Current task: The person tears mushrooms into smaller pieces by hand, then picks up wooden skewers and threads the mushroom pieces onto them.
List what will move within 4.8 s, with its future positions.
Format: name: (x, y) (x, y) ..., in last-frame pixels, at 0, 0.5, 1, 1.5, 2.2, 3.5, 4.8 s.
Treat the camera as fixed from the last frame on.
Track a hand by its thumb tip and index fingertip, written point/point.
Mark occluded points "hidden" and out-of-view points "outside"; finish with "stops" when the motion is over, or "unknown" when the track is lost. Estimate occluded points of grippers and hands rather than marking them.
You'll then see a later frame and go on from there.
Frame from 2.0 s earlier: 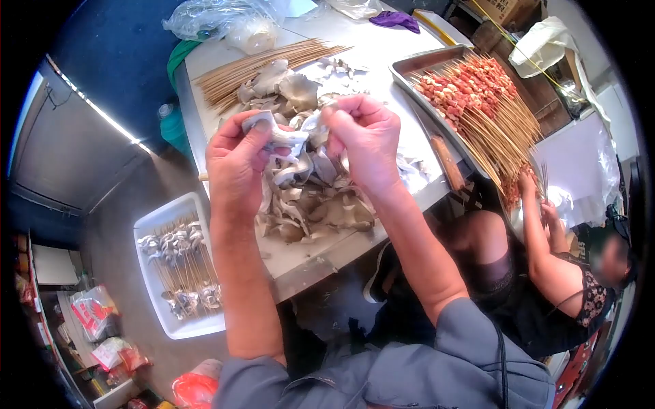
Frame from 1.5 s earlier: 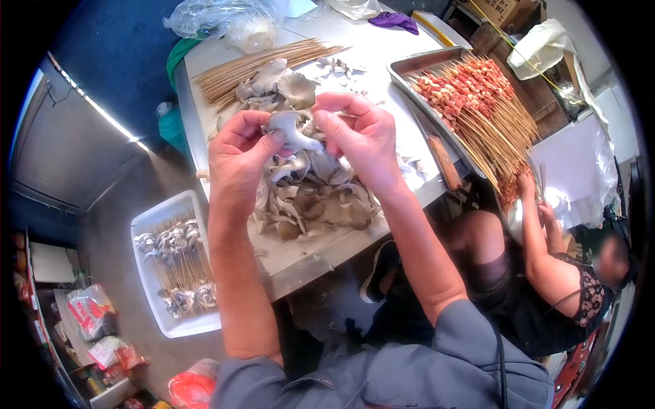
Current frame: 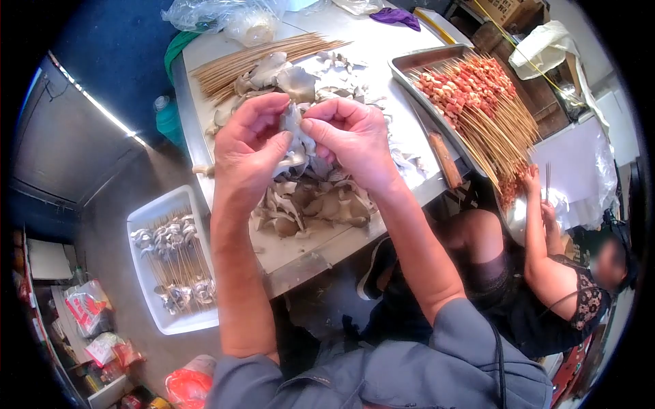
broad grey oyster mushroom: (297, 82) (297, 82) (297, 82) (297, 82) (297, 82) (297, 82) (247, 115)
left hand: (287, 134)/(284, 95) (292, 128)/(285, 94) (293, 129)/(297, 119) (301, 124)/(298, 119) (301, 129)/(303, 123) (213, 111)/(221, 98) (239, 117)/(236, 106)
right hand: (308, 122)/(305, 119) (304, 127)/(302, 120) (310, 125)/(305, 118) (313, 121)/(309, 118) (310, 128)/(308, 126) (347, 85)/(344, 83) (247, 106)/(248, 94)

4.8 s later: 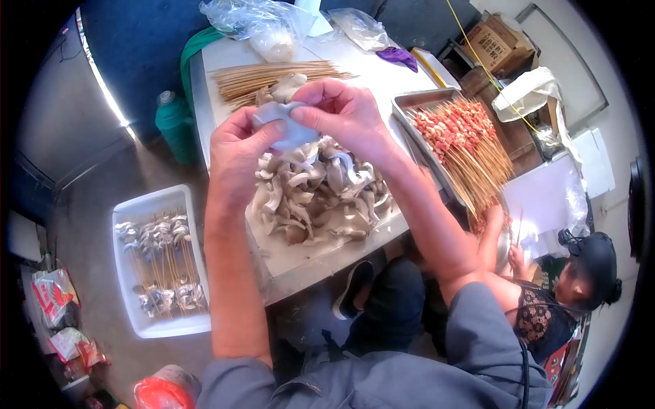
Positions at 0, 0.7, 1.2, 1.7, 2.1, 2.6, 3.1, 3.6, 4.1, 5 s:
broad grey oyster mushroom: (286, 125) (279, 132) (275, 128) (260, 127) (288, 141) (273, 139) (291, 155) (300, 139) (306, 146) (301, 139)
left hand: (283, 124)/(277, 114) (285, 126)/(287, 116) (273, 114)/(281, 109) (253, 110)/(263, 109) (281, 126)/(285, 125) (261, 115)/(275, 119) (282, 119)/(290, 123) (282, 118)/(288, 124) (299, 130)/(301, 133) (289, 117)/(289, 116)
right hand: (297, 117)/(296, 107) (298, 133)/(298, 131) (306, 121)/(307, 124) (324, 122)/(322, 115) (300, 136)/(298, 127) (328, 120)/(329, 121) (294, 139)/(297, 131) (312, 130)/(314, 129) (315, 138)/(310, 130) (307, 134)/(309, 135)

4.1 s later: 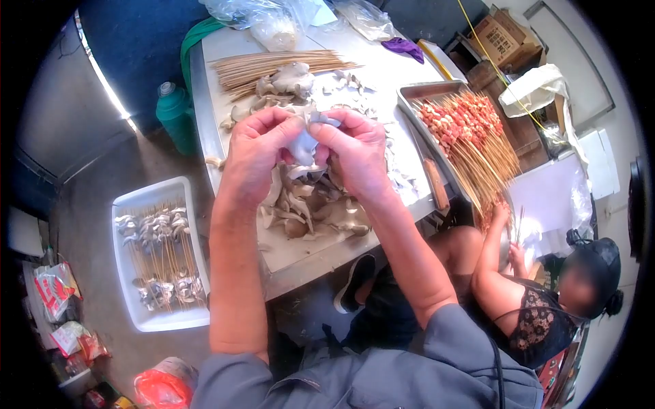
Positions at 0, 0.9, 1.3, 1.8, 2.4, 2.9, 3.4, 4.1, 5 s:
broad grey oyster mushroom: (306, 137) (301, 129) (304, 129) (288, 122) hidden hidden hidden hidden hidden
large pale oyster mushroom: (293, 77) (293, 77) (293, 77) (293, 77) (293, 77) (286, 78) (266, 70) (261, 112) (276, 129)
left hand: (299, 120)/(301, 123) (287, 106)/(288, 105) (301, 118)/(300, 125) (279, 105)/(285, 111) (244, 103)/(247, 95) (242, 101)/(245, 95) (236, 90)/(231, 85) (261, 103)/(264, 93) (276, 110)/(281, 106)
right hand: (315, 128)/(311, 120) (307, 125)/(309, 125) (312, 119)/(316, 123) (340, 108)/(343, 117) (335, 76)/(338, 72) (312, 80)/(305, 72) (292, 66)/(292, 68) (292, 92)/(291, 91) (296, 116)/(295, 110)

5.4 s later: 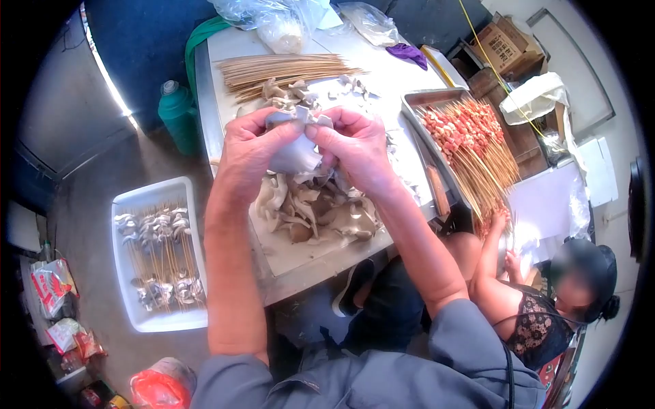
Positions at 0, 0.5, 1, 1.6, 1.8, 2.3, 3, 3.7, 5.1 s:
large pale oyster mushroom: (294, 141) (272, 131) (295, 152) (274, 140) (277, 141) (306, 152) (282, 143) (301, 152) (313, 152)
left hand: (297, 124)/(300, 121) (264, 107)/(269, 100) (295, 132)/(298, 122) (270, 109)/(271, 106) (272, 112)/(272, 105) (305, 134)/(301, 118) (281, 116)/(283, 111) (300, 134)/(304, 124) (309, 136)/(312, 128)
right hand: (311, 128)/(310, 128) (340, 117)/(341, 115) (311, 132)/(308, 127) (342, 124)/(344, 123) (352, 118)/(352, 113) (316, 139)/(316, 140) (341, 125)/(342, 128) (315, 140)/(314, 136) (324, 138)/(323, 140)

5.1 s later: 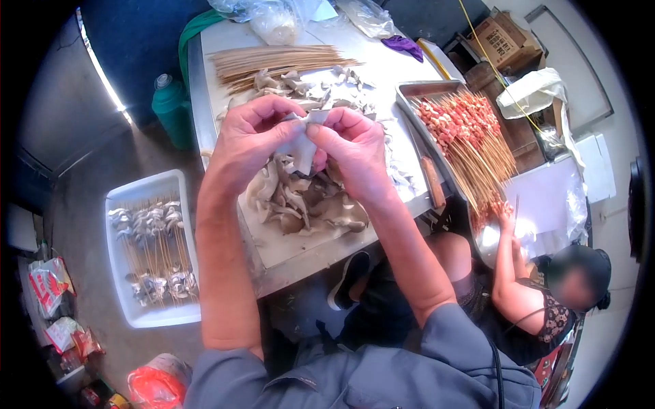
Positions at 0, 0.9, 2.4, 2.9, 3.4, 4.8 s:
large pale oyster mushroom: (302, 138) (265, 114) (289, 127) hidden hidden hidden
slender oyster mushroom piece: hidden hidden hidden hidden (307, 85) (274, 110)
left hand: (299, 123)/(302, 115) (256, 91)/(258, 86) (287, 115)/(291, 101) (258, 114)/(260, 108) (250, 105)/(247, 101) (264, 92)/(270, 91)
right hand: (314, 125)/(313, 128) (355, 112)/(352, 109) (344, 115)/(339, 110) (346, 76)/(342, 75) (307, 88)/(306, 81) (280, 98)/(282, 97)

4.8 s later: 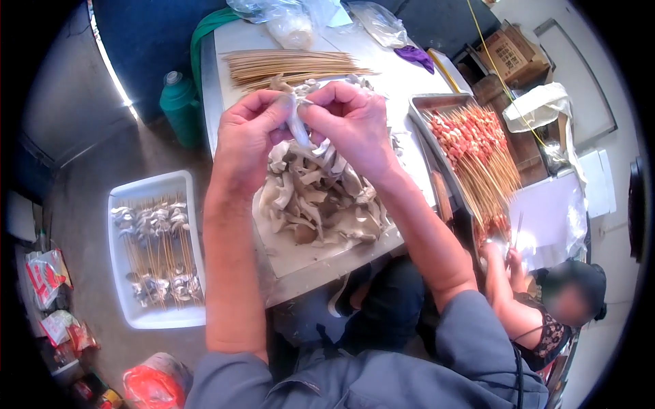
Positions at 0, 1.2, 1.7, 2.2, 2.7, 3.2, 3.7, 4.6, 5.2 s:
slender oyster mushroom piece: (297, 120) (314, 139) (302, 128) hidden hidden hidden hidden hidden hidden
small grey oyster mushroom: (279, 84) (279, 84) (279, 84) (279, 84) (275, 88) (275, 85) (276, 108) hidden hidden
left hand: (287, 101)/(293, 99) (310, 125)/(308, 121) (297, 118)/(303, 106) (218, 97)/(217, 89) (209, 98)/(208, 89) (245, 97)/(237, 81) (274, 103)/(276, 92) (294, 122)/(305, 105) (203, 100)/(201, 90)
right hand: (304, 109)/(305, 107) (321, 124)/(321, 125) (363, 109)/(360, 106) (325, 77)/(322, 73) (285, 86)/(281, 79) (289, 82)/(287, 77) (285, 103)/(281, 101) (337, 92)/(332, 83) (315, 71)/(315, 57)

